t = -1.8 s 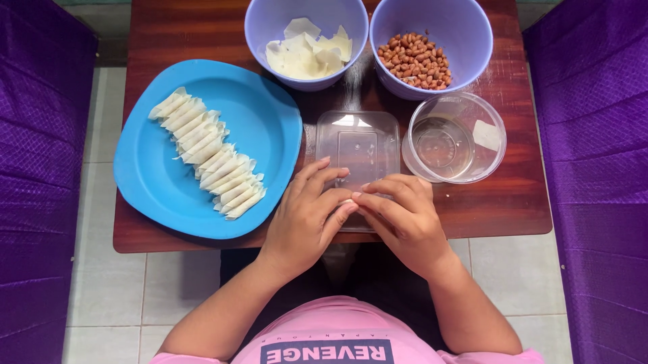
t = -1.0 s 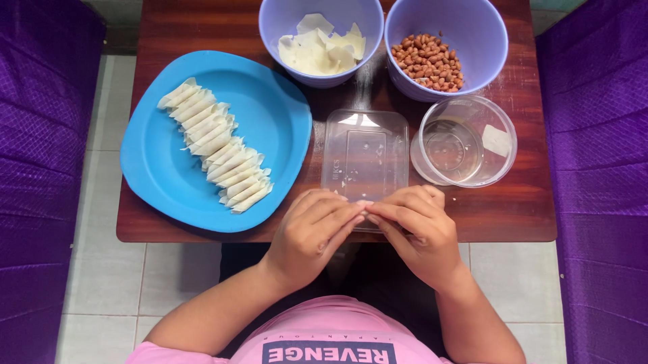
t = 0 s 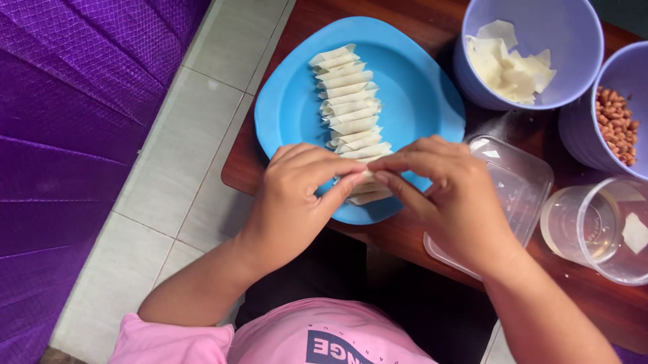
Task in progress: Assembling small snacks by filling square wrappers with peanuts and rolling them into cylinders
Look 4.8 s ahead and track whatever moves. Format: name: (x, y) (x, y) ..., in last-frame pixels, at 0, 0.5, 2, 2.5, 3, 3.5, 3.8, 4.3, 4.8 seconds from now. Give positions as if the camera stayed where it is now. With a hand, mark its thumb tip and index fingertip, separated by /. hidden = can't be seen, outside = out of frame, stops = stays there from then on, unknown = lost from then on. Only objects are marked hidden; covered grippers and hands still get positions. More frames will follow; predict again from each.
small white rolled snack: (367, 174) (355, 137) hidden hidden hidden hidden hidden hidden hidden
thin white pastry wrapper: hidden hidden hidden (545, 59) (544, 54) (620, 71) (543, 207) (504, 239) (488, 220)
left hand: (363, 177)/(362, 169) (352, 138)/(345, 136) (511, 46)/(502, 51) (516, 44)/(519, 25) (527, 37)/(517, 37) (602, 84)/(609, 87) (522, 204)/(526, 203) (467, 262)/(492, 231) (461, 277)/(480, 242)
right hand: (377, 176)/(371, 168) (361, 136)/(367, 132) (559, 58)/(560, 58) (578, 54)/(572, 57) (598, 35)/(596, 51) outside (585, 219)/(576, 208) (514, 279)/(525, 260) (480, 260)/(491, 234)

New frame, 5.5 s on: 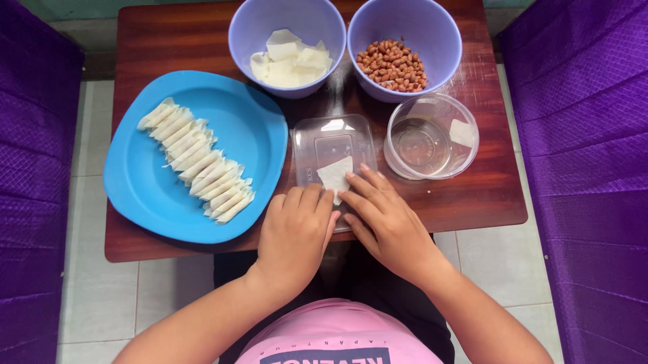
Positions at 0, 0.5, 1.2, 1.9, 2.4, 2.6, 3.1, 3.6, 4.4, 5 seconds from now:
left hand: (336, 213)/(330, 192) (369, 77)/(357, 80) (374, 35)/(375, 53) (373, 83)/(374, 102) (342, 202)/(342, 187) (343, 200)/(344, 187) (334, 202)/(338, 172) (334, 199)/(341, 175) (335, 207)/(337, 174) (333, 200)/(337, 193)
right hand: (347, 217)/(340, 194) (429, 73)/(429, 64) (405, 45)/(407, 55) (392, 93)/(394, 81) (350, 191)/(346, 183) (351, 193)/(347, 186) (345, 196)/(342, 190) (342, 200)/(338, 195) (341, 203)/(333, 195) (342, 198)/(340, 195)

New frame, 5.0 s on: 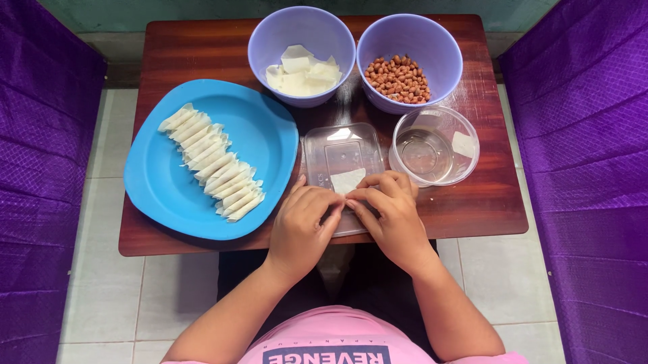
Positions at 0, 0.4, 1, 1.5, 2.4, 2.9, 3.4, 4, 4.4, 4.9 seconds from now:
thin white pastry wrapper: (347, 182) (346, 181) (350, 184) (348, 186) (351, 185) (352, 187) (353, 187) (354, 192) stops
right hand: (349, 202)/(348, 200) (350, 199)/(349, 197) (349, 204)/(350, 199) (351, 202)/(354, 198) (351, 200)/(350, 197) (351, 202)/(351, 198) (353, 198)/(352, 194) (354, 200)/(352, 195) (353, 200)/(349, 193) (353, 203)/(350, 187)

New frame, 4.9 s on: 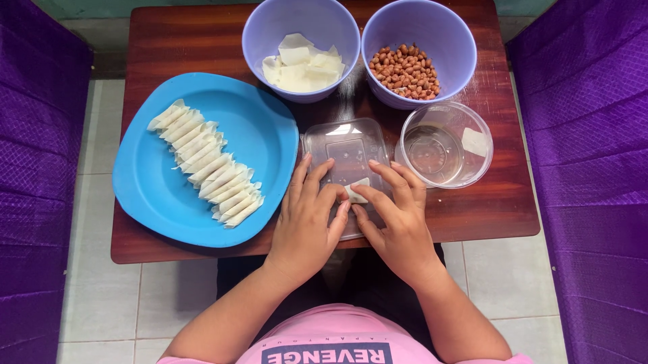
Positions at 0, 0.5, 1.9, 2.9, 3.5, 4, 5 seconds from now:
right hand: (356, 206)/(353, 189) (358, 202)/(355, 196) (357, 202)/(353, 197) (359, 206)/(354, 197) (419, 183)/(445, 194) (409, 208)/(398, 193) (367, 205)/(351, 195)

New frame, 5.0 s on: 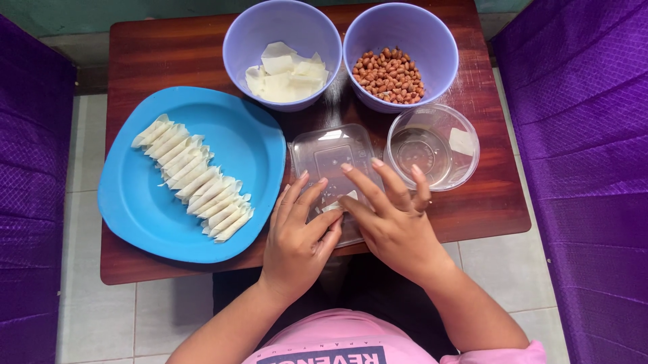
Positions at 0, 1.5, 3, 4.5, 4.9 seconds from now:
right hand: (360, 210)/(343, 201) (354, 211)/(350, 203) (355, 221)/(347, 207) (346, 211)/(348, 207) (345, 207)/(348, 201)

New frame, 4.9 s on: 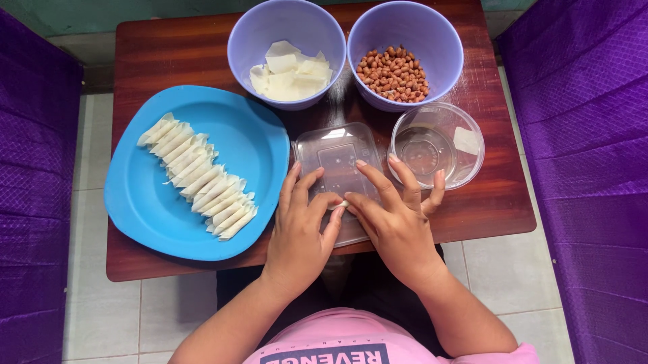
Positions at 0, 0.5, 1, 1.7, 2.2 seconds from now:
right hand: (348, 205)/(351, 199) (352, 203)/(358, 199) (356, 202)/(360, 200) (348, 212)/(350, 207) (346, 215)/(348, 212)

